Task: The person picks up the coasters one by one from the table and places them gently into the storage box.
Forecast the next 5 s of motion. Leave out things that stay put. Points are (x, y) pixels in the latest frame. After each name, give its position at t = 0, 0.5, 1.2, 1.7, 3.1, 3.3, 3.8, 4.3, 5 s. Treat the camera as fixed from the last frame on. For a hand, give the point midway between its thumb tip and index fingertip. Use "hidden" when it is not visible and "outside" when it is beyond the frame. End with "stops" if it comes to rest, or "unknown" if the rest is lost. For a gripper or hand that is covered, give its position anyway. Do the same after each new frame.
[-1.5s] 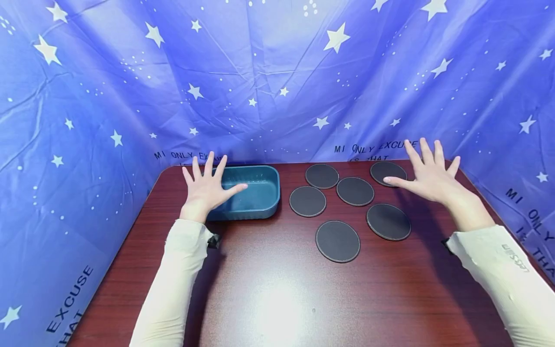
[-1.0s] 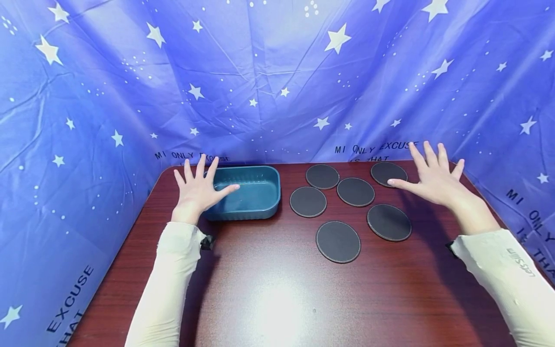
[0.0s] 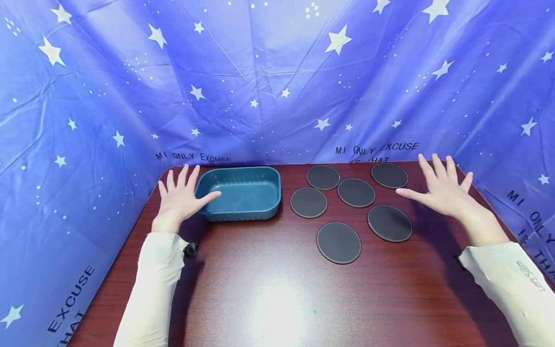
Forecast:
left hand: (210, 179) (205, 184) (205, 192) (206, 196) unknown

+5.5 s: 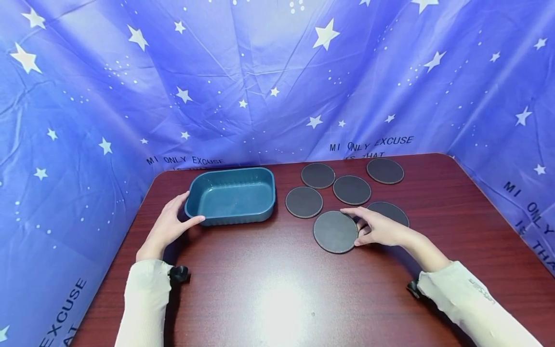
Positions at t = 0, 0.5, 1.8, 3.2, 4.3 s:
round black coaster: (336, 232) (335, 230) (328, 222) (293, 195) (250, 184)
right hand: (353, 228) (354, 222) (347, 212) (315, 185) (273, 177)

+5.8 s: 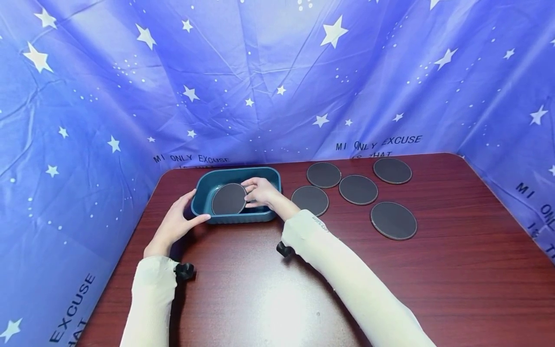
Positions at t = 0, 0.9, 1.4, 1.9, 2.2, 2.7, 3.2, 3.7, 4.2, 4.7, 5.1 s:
right hand: (246, 193) (246, 189) (251, 185) (266, 191) (285, 192) (322, 190) (364, 188) (404, 192) (418, 198) (413, 209) (410, 219)

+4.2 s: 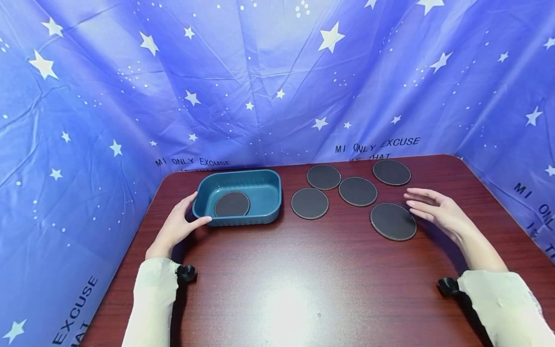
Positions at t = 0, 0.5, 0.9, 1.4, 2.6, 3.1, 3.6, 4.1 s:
round black coaster: (393, 222) (393, 222) (393, 222) (391, 220) (386, 210) (385, 208) (379, 201) (364, 194)
right hand: (417, 199) (411, 210) (409, 220) (405, 215) (411, 208) (411, 206) (405, 200) (390, 192)

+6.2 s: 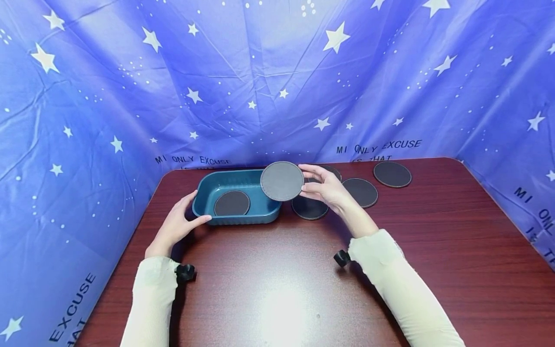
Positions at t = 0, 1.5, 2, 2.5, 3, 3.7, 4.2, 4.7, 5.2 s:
round black coaster: (283, 181) (235, 200) stops
right hand: (305, 177) (249, 194) (248, 199) (247, 193) (257, 183) (297, 175) (341, 166) (383, 156) (412, 155)

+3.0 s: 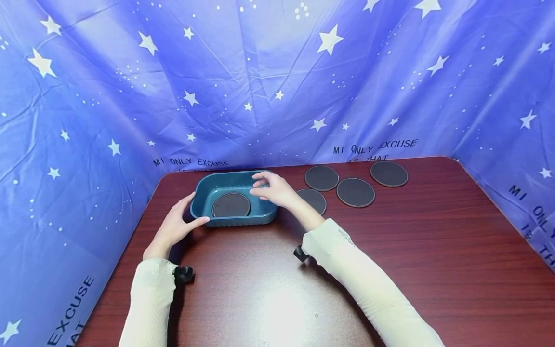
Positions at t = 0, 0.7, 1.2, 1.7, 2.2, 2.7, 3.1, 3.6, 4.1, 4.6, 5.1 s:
round black coaster: (388, 173) (388, 173) (388, 173) (388, 173) (388, 173) (388, 173) (388, 173) (389, 174) (392, 171) (399, 172) (400, 174)
right hand: (254, 184) (294, 176) (337, 166) (379, 156) (407, 154) (413, 166) (406, 172) (402, 175) (406, 172) (417, 176) (422, 175)

